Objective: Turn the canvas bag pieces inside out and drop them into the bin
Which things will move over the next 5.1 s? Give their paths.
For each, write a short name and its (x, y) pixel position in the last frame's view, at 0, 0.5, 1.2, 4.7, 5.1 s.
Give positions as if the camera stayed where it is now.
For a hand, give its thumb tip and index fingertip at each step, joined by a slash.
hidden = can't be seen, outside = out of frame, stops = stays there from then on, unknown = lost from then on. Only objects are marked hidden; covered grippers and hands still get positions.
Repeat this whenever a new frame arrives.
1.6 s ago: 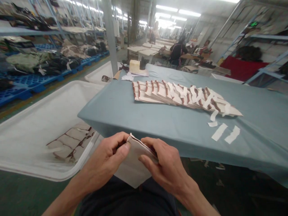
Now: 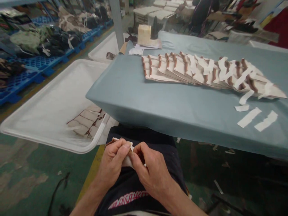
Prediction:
cream canvas bag piece with brown lining: (127, 158) (128, 154) (134, 175) (154, 117) (148, 154)
white fabric strip: hidden hidden hidden (173, 72) (163, 135)
left hand: (129, 142)/(125, 158) (135, 151)/(131, 162) (125, 162)/(126, 174) (158, 105)/(161, 108) (154, 130)/(155, 136)
right hand: (130, 150)/(134, 159) (135, 157)/(137, 163) (118, 181)/(141, 162) (178, 66)/(172, 83) (168, 137)/(163, 143)

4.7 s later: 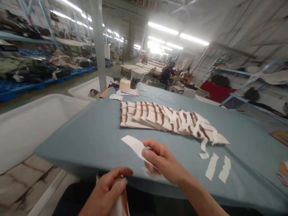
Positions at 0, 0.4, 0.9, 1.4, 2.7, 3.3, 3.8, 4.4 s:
cream canvas bag piece with brown lining: (118, 201) outside hidden outside outside outside outside outside
white fabric strip: (137, 148) outside outside outside outside outside outside outside
left hand: (124, 182)/(130, 179) outside outside outside outside outside outside outside
right hand: (139, 150)/(138, 154) outside outside outside outside outside outside outside

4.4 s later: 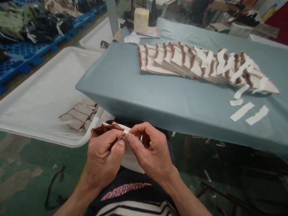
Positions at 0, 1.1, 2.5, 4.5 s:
cream canvas bag piece with brown lining: (127, 155) (132, 163) (128, 163) (129, 176)
white fabric strip: (130, 138) (136, 161) (133, 170) hidden
left hand: (121, 137)/(130, 143) (124, 146)/(131, 158) (127, 142)/(115, 152) (103, 142)/(96, 151)
right hand: (127, 134)/(129, 138) (139, 140)/(135, 127) (140, 152)/(140, 155) (139, 181)/(151, 173)

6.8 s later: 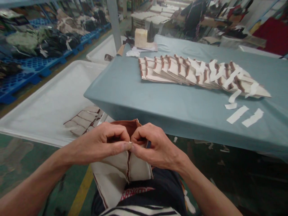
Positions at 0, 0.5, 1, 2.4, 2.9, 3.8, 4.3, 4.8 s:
cream canvas bag piece with brown lining: (122, 165) (129, 157) (132, 161) (133, 155) (142, 162) (145, 159) (144, 162) (140, 165)
right hand: (131, 145)/(138, 150) (138, 144)/(137, 145) (142, 147)/(145, 145) (136, 150)/(148, 146) (134, 151)/(150, 141) (148, 138)/(154, 141) (139, 138)/(149, 139) (142, 139)/(150, 142)

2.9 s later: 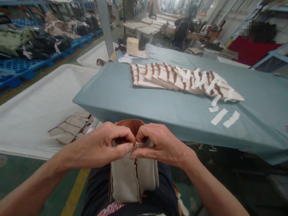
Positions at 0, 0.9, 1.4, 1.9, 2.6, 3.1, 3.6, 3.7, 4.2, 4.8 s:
cream canvas bag piece with brown lining: (133, 168) (135, 165) (135, 168) (131, 171) (134, 172) (135, 171) (131, 172) (131, 171) (133, 172) (135, 173)
left hand: (129, 145)/(131, 153) (133, 138)/(123, 154) (125, 135)/(123, 148) (129, 133)/(120, 153) (124, 149)/(123, 158) (123, 153)/(121, 166) unknown
right hand: (125, 158)/(141, 147) (139, 144)/(145, 146) (131, 144)/(140, 145) (134, 145)/(141, 148) (135, 149)/(138, 154) (135, 154)/(137, 159) (133, 156)/(135, 159) (133, 155)/(135, 158) (134, 152)/(139, 155) (134, 152)/(139, 156)

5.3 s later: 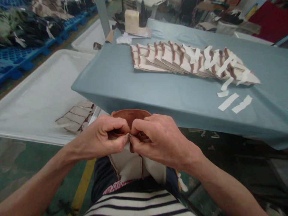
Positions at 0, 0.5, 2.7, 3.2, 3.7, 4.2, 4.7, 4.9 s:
cream canvas bag piece with brown lining: (135, 157) (134, 157) (122, 143) (126, 129) (131, 114) (133, 150) (132, 146) (139, 147)
right hand: (133, 135)/(137, 140) (135, 131)/(141, 139) (133, 145)/(133, 152) unknown

